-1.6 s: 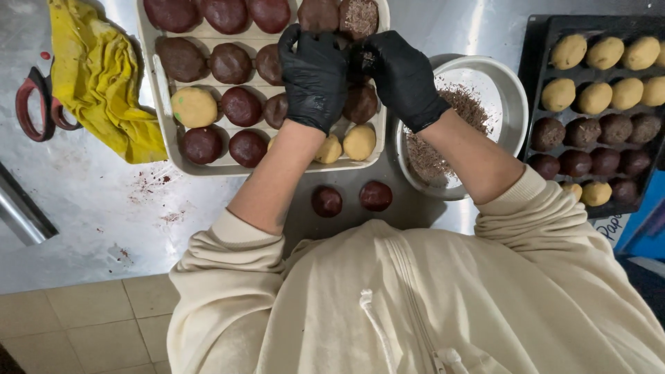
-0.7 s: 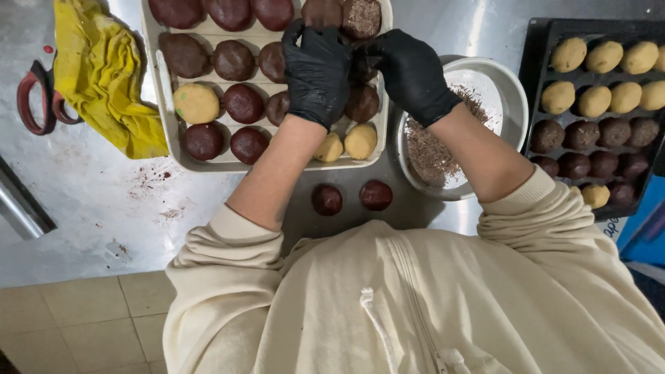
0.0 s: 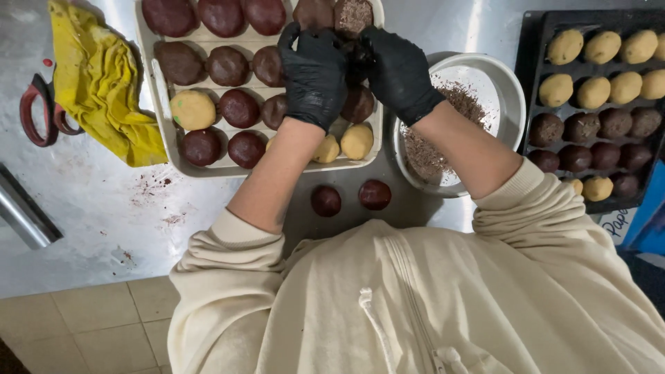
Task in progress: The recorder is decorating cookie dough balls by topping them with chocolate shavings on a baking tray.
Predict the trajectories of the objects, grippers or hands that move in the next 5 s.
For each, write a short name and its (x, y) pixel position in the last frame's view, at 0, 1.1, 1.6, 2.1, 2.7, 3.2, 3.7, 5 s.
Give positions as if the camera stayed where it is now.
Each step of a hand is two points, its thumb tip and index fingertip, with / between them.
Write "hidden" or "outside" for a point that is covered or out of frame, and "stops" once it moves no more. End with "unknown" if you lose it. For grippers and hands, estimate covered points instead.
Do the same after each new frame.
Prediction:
pinch of chocolate shavings: hidden hidden (425, 124) (382, 61) (300, 16) (297, 7) (294, 7) (282, 31)
left hand: (335, 55)/(336, 46) (325, 67)/(334, 48) (270, 63)/(275, 50) (263, 51)/(268, 42) (279, 12)/(263, 5) (275, 14)/(272, 13) (275, 14)/(273, 22) (241, 88)/(240, 73)
right hand: (364, 61)/(364, 41) (416, 136)/(426, 112) (429, 131)/(427, 126) (383, 61)/(383, 51) (304, 29)/(292, 1) (321, 16)/(305, 8) (320, 20)/(309, 11) (410, 146)/(416, 118)

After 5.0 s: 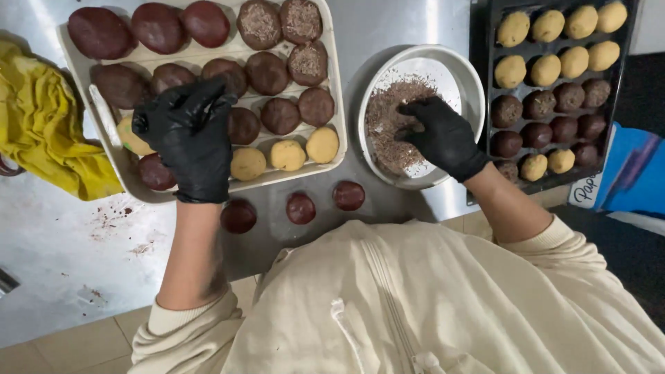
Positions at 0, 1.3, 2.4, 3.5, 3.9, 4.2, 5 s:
pinch of chocolate shavings: hidden (390, 121) (314, 113) (313, 112) (314, 108) stops
left hand: (223, 100)/(220, 85) (245, 134)/(247, 123) (293, 104)/(284, 99) (308, 105)/(293, 106) (297, 106)/(295, 104) (294, 105)/(290, 102) (260, 130)/(262, 118)
right hand: (398, 138)/(402, 110) (394, 130)/(394, 119) (325, 118)/(315, 98) (325, 111)/(317, 106) (328, 108)/(320, 93) (327, 107)/(328, 98) (379, 142)/(388, 111)

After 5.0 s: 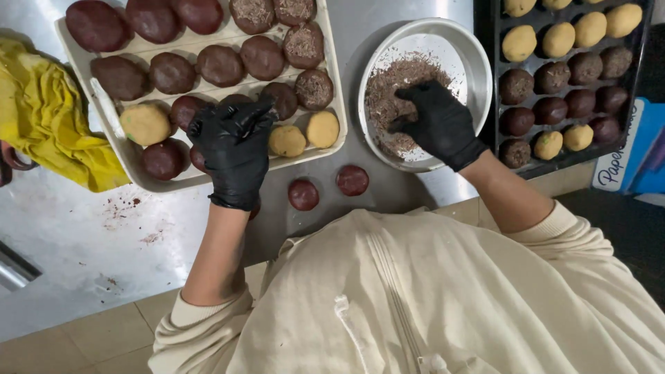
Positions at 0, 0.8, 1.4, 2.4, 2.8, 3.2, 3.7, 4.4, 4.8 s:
pinch of chocolate shavings: hidden hidden hidden (418, 101) (382, 78) (283, 55) (279, 50) stops
left hand: (268, 116)/(269, 104) (265, 126)/(264, 116) (271, 126)/(270, 118) (236, 120)/(230, 104) (230, 116)/(229, 97) (253, 69)/(252, 73) (254, 57)/(246, 62) (262, 51)/(245, 55) (262, 53)/(247, 59)
right hand: (390, 126)/(399, 93) (374, 115)/(369, 99) (403, 130)/(397, 101) (421, 113)/(420, 100) (386, 90)/(387, 75) (289, 62)/(285, 48) (285, 48)/(283, 44) (290, 47)/(275, 36) (280, 49)/(273, 42)

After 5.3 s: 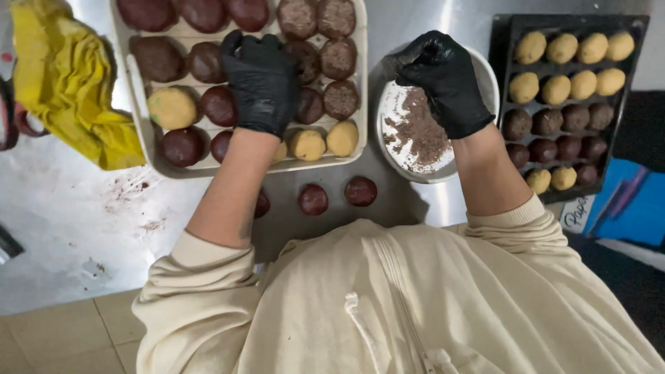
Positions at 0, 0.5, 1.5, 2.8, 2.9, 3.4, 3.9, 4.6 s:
pinch of chocolate shavings: hidden hidden hidden (423, 141) (414, 137) (352, 107) (327, 107) (322, 109)
left hand: (270, 55)/(273, 64) (295, 111)/(300, 97) (312, 150)/(311, 134) (245, 146)/(249, 133) (267, 138)/(260, 133) (327, 151)/(314, 121) (332, 150)/(320, 118) (321, 150)/(313, 120)
right hand: (406, 68)/(413, 60) (412, 134)/(433, 94) (421, 156)/(422, 137) (424, 149)/(429, 139) (416, 146)/(420, 134) (354, 118)/(357, 106) (334, 115)/(336, 105) (331, 119)/(333, 104)

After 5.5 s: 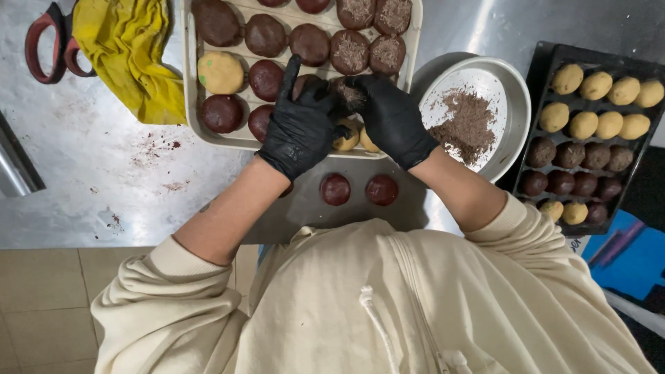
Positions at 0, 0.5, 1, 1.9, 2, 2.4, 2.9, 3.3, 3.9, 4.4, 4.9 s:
pinch of chocolate shavings: hidden hidden hidden hidden hidden hidden (434, 135) (450, 127) (453, 128) (453, 121) (410, 93)
left hand: (342, 124)/(348, 105) (339, 120)/(348, 99) (342, 123)/(340, 101) (331, 137)/(340, 125) (347, 141)/(355, 128) (336, 138)/(343, 124) (289, 113)/(290, 93) (330, 107)/(319, 46) (325, 96)/(317, 45) (326, 92)/(312, 34) (322, 101)/(312, 45)
right hand: (365, 104)/(354, 80) (362, 101)/(355, 85) (367, 94)/(369, 84) (453, 134)/(451, 125) (438, 145)/(448, 121) (431, 146)/(431, 132) (438, 140)/(440, 132) (455, 136)/(455, 126) (459, 137)/(459, 127) (461, 130)/(461, 121) (416, 101)/(415, 89)

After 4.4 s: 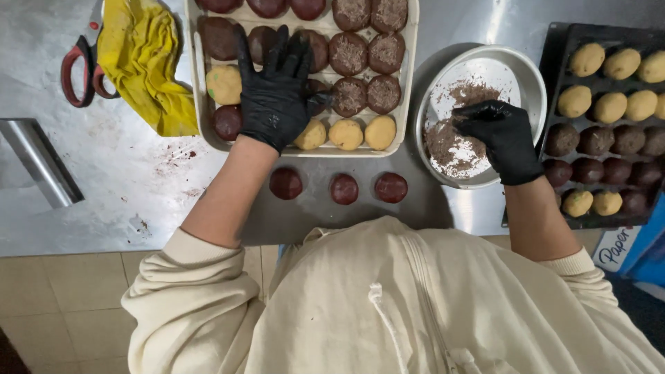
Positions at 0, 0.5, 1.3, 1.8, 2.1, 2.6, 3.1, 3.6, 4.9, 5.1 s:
pinch of chocolate shavings: (455, 118) (406, 95) (325, 54) (326, 53) (323, 54) (310, 51) stops
left hand: (323, 101)/(304, 47) (320, 110)/(305, 58) (325, 105)/(321, 64) (332, 102)/(314, 55) (336, 101)/(322, 56) (312, 94)/(306, 65) (311, 142)/(315, 122) (433, 201)/(442, 181) (321, 129)/(294, 82) (317, 129)/(297, 81)
right hand: (463, 127)/(462, 118) (410, 103)/(408, 91) (332, 59)/(314, 40) (333, 51)/(330, 46) (326, 55)/(326, 50) (386, 42)/(377, 29) (471, 148)/(480, 127) (480, 142)/(494, 125) (457, 145)/(462, 137) (456, 149)/(459, 140)

